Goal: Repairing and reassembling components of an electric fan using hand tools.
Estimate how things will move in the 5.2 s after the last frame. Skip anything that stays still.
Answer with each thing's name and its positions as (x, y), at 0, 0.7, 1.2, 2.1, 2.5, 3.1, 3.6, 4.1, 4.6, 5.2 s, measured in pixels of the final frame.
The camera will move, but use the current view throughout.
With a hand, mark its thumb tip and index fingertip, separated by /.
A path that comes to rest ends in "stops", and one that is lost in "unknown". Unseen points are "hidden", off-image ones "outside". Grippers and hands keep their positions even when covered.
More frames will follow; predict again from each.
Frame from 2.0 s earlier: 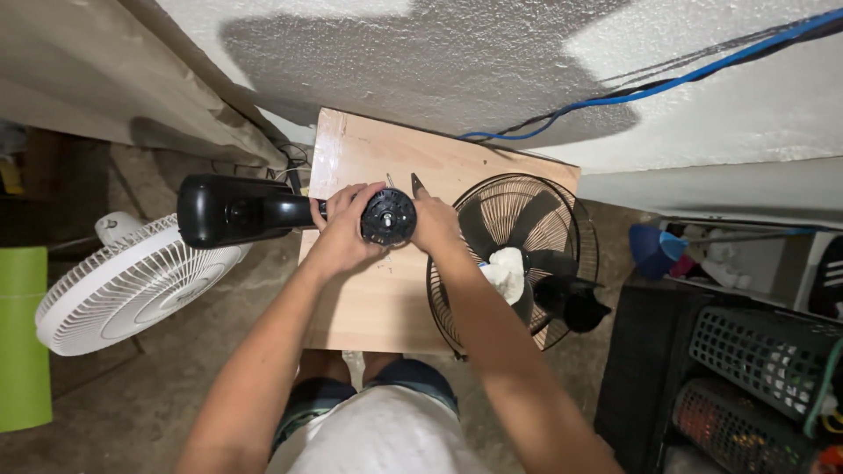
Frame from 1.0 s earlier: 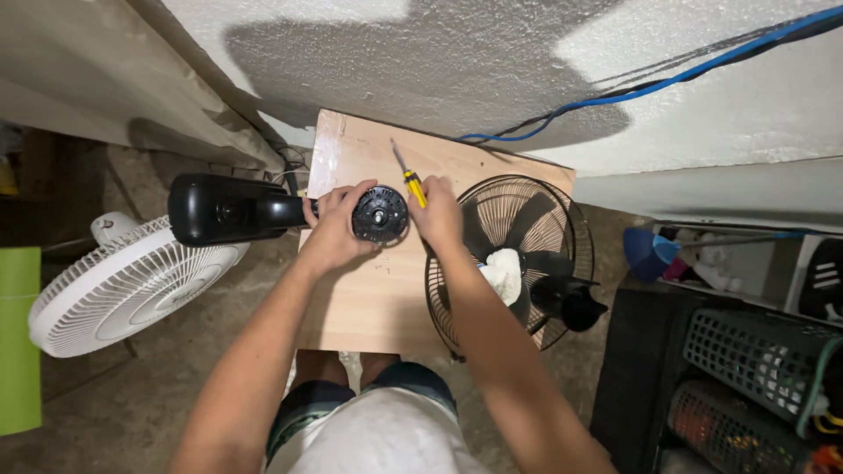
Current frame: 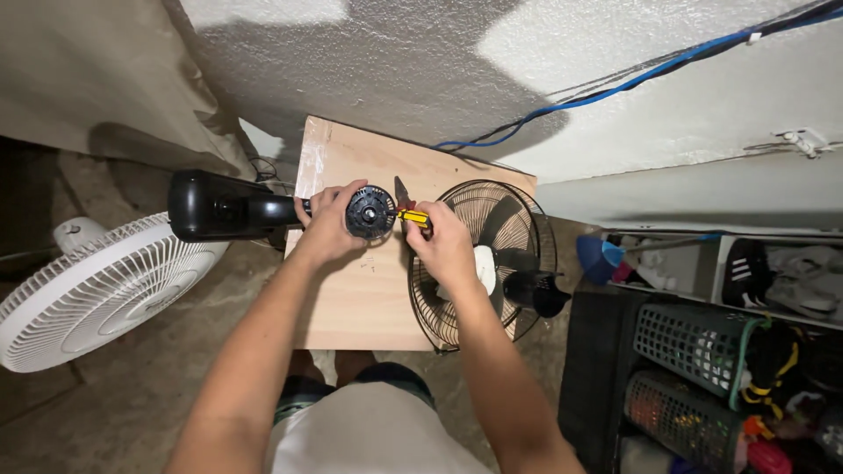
right hand: (408, 221)/(416, 209) (404, 223)/(412, 207) (376, 228)/(381, 207) (398, 226)/(395, 201) (403, 216)/(400, 197) (402, 217)/(400, 197) (403, 222)/(402, 204) (396, 227)/(396, 213) (388, 228)/(387, 210) (394, 222)/(395, 207)

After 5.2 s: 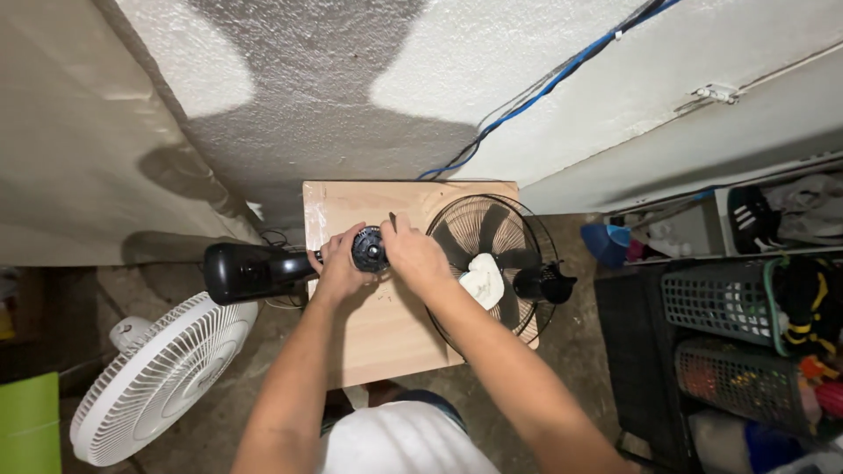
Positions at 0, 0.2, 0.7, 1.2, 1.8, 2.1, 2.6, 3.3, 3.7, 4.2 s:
yellow and black screwdriver: hidden hidden hidden hidden (419, 237) (426, 256) (398, 295) (394, 296) (410, 265) (393, 236)
black fan body with motor: (292, 266) (292, 269) (291, 268) (293, 267) (294, 265) (296, 265) (297, 260) (308, 257) stops
right hand: (392, 245)/(390, 232) (396, 247)/(393, 232) (395, 251)/(393, 233) (382, 242)/(392, 234) (411, 235)/(417, 230) (411, 242)/(422, 247) (393, 299)/(401, 289) (387, 301)/(394, 298) (395, 261)/(403, 264) (390, 239)/(393, 230)

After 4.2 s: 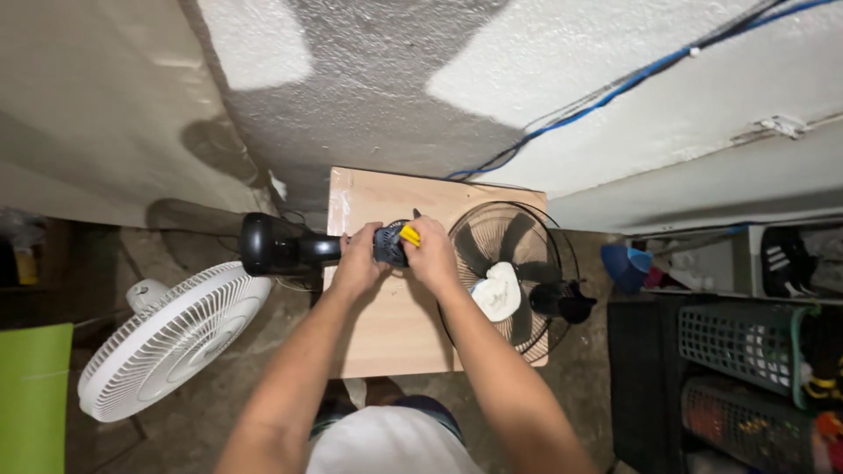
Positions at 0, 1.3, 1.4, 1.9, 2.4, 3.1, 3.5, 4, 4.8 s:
yellow and black screwdriver: (408, 234) (381, 239) (382, 242) (404, 215) (411, 227) stops
right hand: (405, 236)/(410, 228) (395, 241)/(382, 230) (397, 244)/(390, 237) (394, 224)/(399, 213) (405, 230)/(413, 221) stops

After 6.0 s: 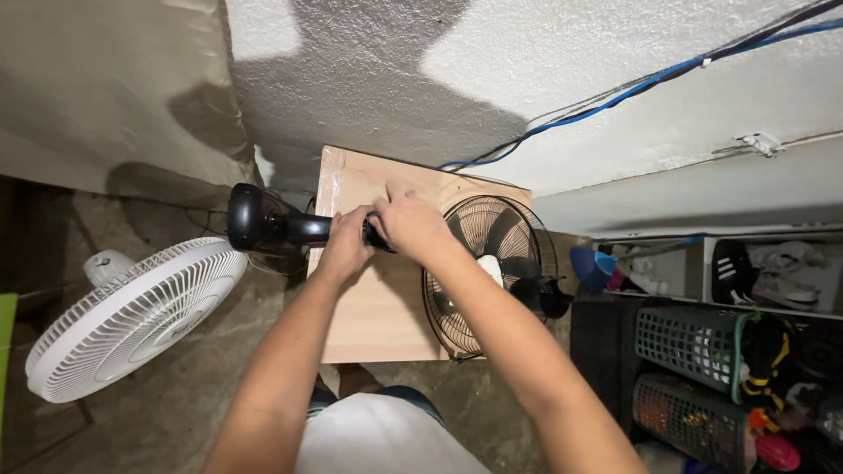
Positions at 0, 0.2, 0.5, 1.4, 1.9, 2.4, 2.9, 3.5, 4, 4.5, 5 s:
left hand: (378, 247)/(375, 210) (378, 246)/(375, 210) (376, 249)/(377, 208) (372, 247)/(375, 207) (372, 243)/(375, 207) (374, 241)/(376, 203) (369, 238)/(375, 204) (358, 226)/(375, 201) (354, 231)/(371, 205) (370, 245)/(372, 210) (376, 255)/(371, 213)
right hand: (376, 219)/(390, 211) (382, 228)/(378, 208) (388, 230)/(384, 207) (391, 227)/(388, 208) (390, 227)/(386, 211) (392, 222)/(385, 197) (389, 229)/(385, 210) (380, 218)/(382, 208) (384, 225)/(385, 216) (376, 228)/(385, 216) (441, 243)/(436, 248)

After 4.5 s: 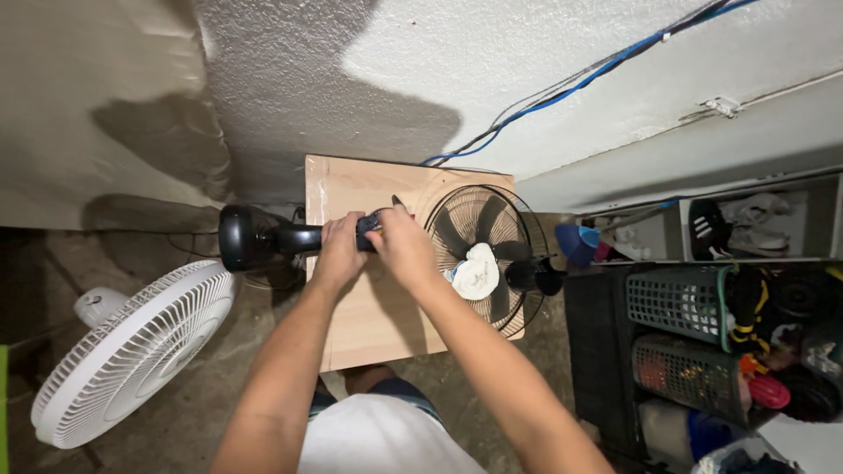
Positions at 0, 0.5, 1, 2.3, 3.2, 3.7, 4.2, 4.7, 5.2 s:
yellow and black screwdriver: hidden (431, 279) (385, 284) (399, 222) (393, 220) (392, 215) (396, 210) stops
left hand: (366, 252)/(363, 216) (373, 261)/(363, 220) (367, 261)/(369, 218) (389, 273)/(367, 215) stops
right hand: (370, 235)/(377, 222) (435, 241)/(430, 246) (375, 287)/(380, 276) (384, 223)/(384, 219) (380, 223)/(382, 220) (378, 219)/(384, 215) (382, 223)/(385, 210) (405, 204)/(407, 201) (403, 207)/(406, 203)

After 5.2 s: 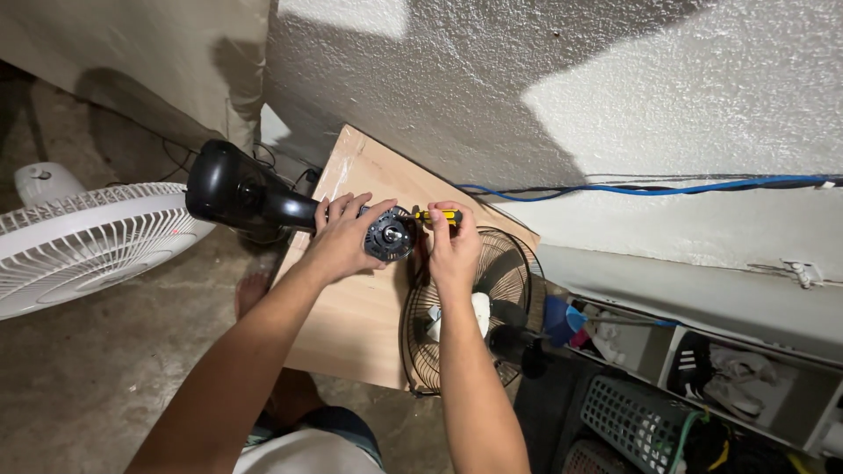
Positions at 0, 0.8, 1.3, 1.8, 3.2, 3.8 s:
right hand: (436, 210)/(439, 207) (418, 217)/(426, 207) (392, 206)/(409, 201) (395, 222)/(396, 197) (403, 205)/(418, 201) (390, 220)/(400, 207)

